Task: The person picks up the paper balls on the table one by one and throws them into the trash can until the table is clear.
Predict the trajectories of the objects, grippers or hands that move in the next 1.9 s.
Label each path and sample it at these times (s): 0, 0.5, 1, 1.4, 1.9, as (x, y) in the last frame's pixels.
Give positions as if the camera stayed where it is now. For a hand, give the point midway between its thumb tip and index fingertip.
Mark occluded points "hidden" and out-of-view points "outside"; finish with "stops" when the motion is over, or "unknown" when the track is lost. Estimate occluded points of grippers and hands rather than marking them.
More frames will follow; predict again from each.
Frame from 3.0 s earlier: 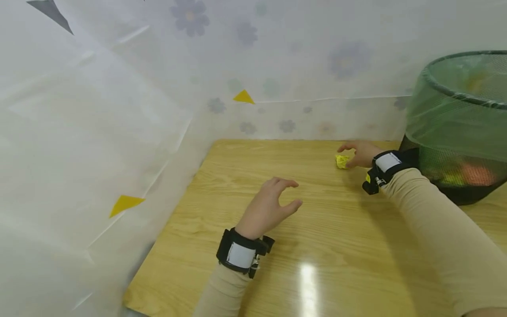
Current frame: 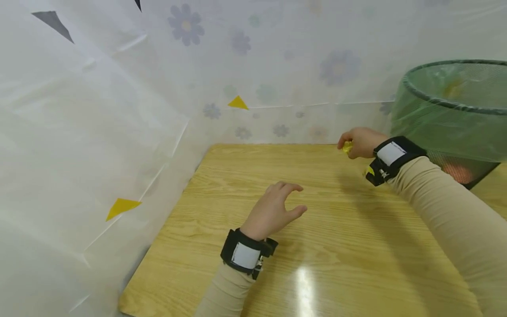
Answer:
yellow paper ball: (348, 147) (353, 141) (362, 134) (370, 127) hidden
left hand: (307, 199) (312, 198) (317, 197) (322, 196) unknown
right hand: (347, 153) (352, 147) (359, 139) (367, 132) unknown

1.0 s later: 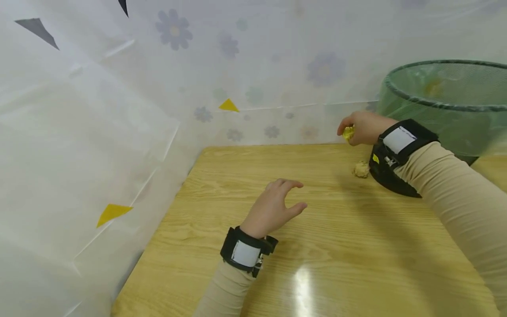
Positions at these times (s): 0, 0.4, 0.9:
yellow paper ball: (349, 133) (356, 126) hidden

